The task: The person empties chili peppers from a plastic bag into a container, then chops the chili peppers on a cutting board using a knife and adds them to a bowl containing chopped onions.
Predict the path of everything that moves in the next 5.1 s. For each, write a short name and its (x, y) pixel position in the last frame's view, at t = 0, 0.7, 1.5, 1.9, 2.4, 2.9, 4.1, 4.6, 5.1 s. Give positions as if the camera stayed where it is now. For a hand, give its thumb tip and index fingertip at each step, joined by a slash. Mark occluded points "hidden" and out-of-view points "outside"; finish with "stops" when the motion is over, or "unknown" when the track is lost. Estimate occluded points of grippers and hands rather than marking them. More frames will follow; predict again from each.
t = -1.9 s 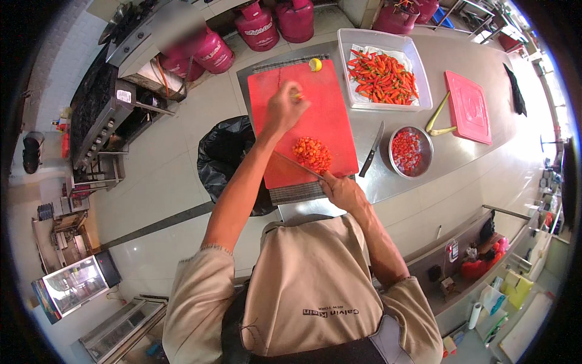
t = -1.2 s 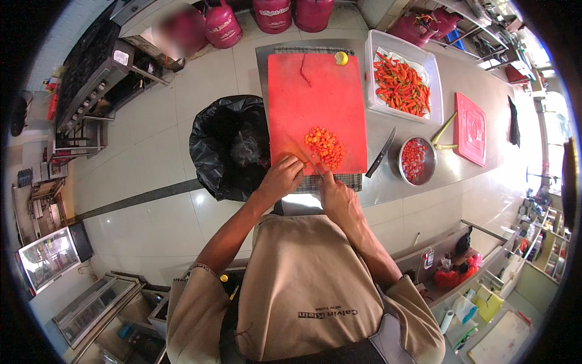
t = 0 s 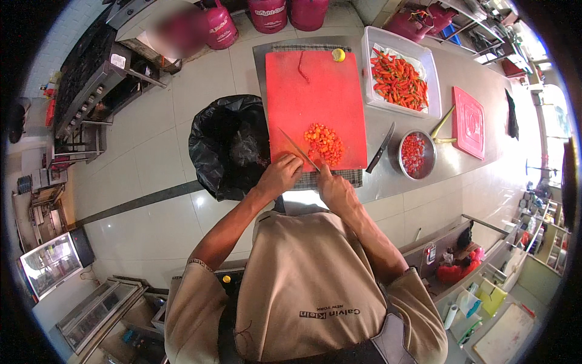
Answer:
large chef's knife: (303, 153) (298, 152) (312, 143) (420, 175) (445, 164) (365, 149) (323, 130) (304, 135) (357, 147)
steel bowl with chopped onions: (416, 155) (416, 155) (416, 155) (417, 155) (399, 160) (246, 160) (265, 151) (272, 150) (269, 156)
pile of chopped chili: (324, 144) (324, 144) (324, 144) (324, 144) (324, 144) (324, 144) (314, 135) (299, 142) (304, 148)
left hand: (299, 169)/(300, 163) (300, 169)/(296, 166) (246, 155)/(237, 149) (233, 142)/(227, 142) (281, 137)/(281, 133) (223, 163)/(228, 151) (247, 139)/(256, 137) (252, 135)/(270, 133) (248, 142)/(267, 138)
right hand: (321, 179)/(326, 172) (316, 178)/(321, 173) (327, 165)/(334, 163) (409, 168)/(414, 180) (416, 176)/(419, 176) (351, 176)/(362, 171) (329, 159)/(331, 144) (319, 148)/(314, 137) (350, 179)/(357, 166)

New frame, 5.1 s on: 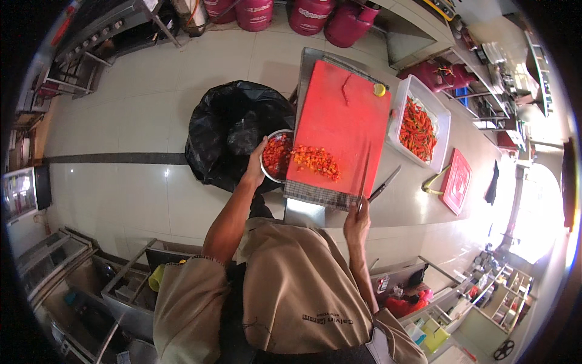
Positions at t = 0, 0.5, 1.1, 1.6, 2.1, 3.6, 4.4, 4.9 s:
large chef's knife: (365, 177) (336, 165) (295, 151) (338, 176) (311, 167) (337, 173) (342, 132) (349, 136)
steel bowl with chopped onions: (278, 157) (281, 157) (281, 160) (278, 165) (280, 164) (269, 178) (319, 169) (348, 188)
pile of chopped chili: (316, 161) (315, 160) (295, 161) (308, 165) (299, 165) (270, 176) (311, 163) (335, 183)
left hand: (264, 137)/(282, 139) (271, 136)/(286, 139) (269, 138)/(286, 142) (267, 145)/(282, 148) (273, 145)/(282, 144) (248, 161)/(265, 160) (277, 169)/(289, 156) (308, 183)/(317, 168)
right hand: (351, 203)/(359, 193) (329, 190)/(337, 177) (320, 173)/(316, 159) (325, 202)/(336, 191) (304, 193)/(313, 178) (339, 206)/(345, 198) (344, 158)/(339, 147) (369, 175)/(364, 160)

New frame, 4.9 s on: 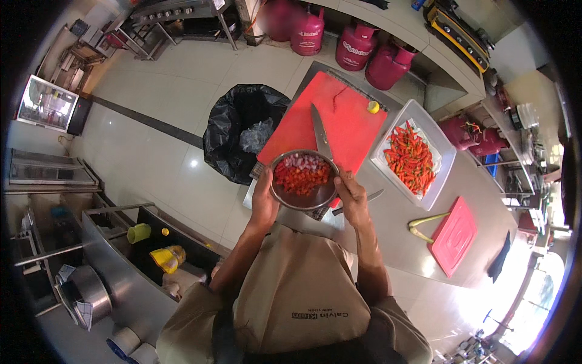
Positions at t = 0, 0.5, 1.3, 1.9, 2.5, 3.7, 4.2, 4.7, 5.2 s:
steel bowl with chopped onions: (304, 180) (302, 181) (307, 187) (308, 182) (311, 185) (329, 182) (333, 179) (333, 182) (340, 182)
pile of chopped chili: (300, 180) (305, 197) (303, 189) (303, 186) (320, 175) (329, 180) (336, 175) (329, 182) (340, 175)
left hand: (267, 163)/(283, 155) (267, 163)/(282, 156) (277, 169)/(289, 163) (273, 163)/(289, 157) (280, 165)/(293, 161) (296, 184)/(296, 180) (301, 174)/(303, 176) (303, 176)/(303, 175) (309, 175)/(308, 174)
right hand: (335, 178)/(334, 164) (331, 174)/(328, 165) (336, 185)/(335, 170) (339, 184)/(337, 171) (341, 187)/(338, 173) (354, 194)/(358, 179) (357, 192)/(359, 178) (358, 196)/(362, 179) (364, 197)/(367, 181)

